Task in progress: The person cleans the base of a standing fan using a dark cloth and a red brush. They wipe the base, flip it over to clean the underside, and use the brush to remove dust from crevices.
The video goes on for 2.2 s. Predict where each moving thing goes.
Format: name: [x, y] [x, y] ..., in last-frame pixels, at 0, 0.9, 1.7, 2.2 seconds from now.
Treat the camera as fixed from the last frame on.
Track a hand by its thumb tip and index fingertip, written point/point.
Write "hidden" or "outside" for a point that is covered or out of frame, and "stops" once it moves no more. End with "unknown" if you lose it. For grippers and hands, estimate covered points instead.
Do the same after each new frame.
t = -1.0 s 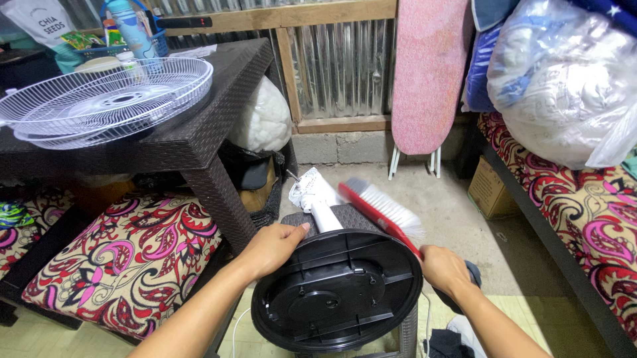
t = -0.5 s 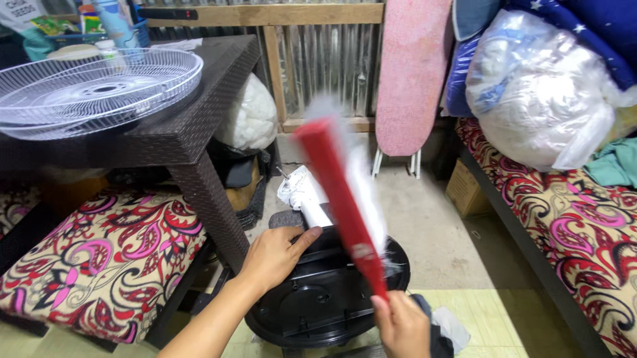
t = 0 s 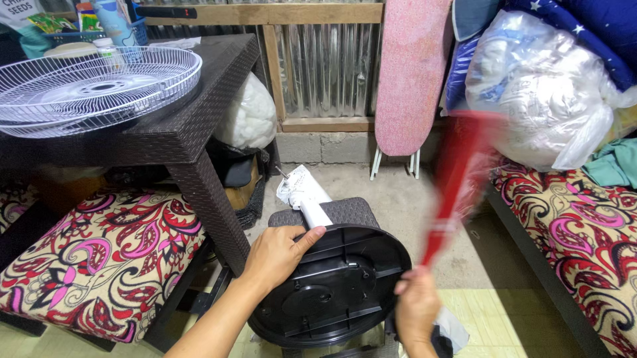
red hand brush with white bristles: [454, 194] [484, 196] [398, 197] [375, 189]
left hand: [322, 232]/[301, 251] [302, 209]/[299, 242] [321, 213]/[301, 237] [319, 213]/[315, 221]
right hand: [419, 272]/[405, 279] [437, 266]/[434, 275] [408, 259]/[408, 264] [388, 245]/[391, 249]

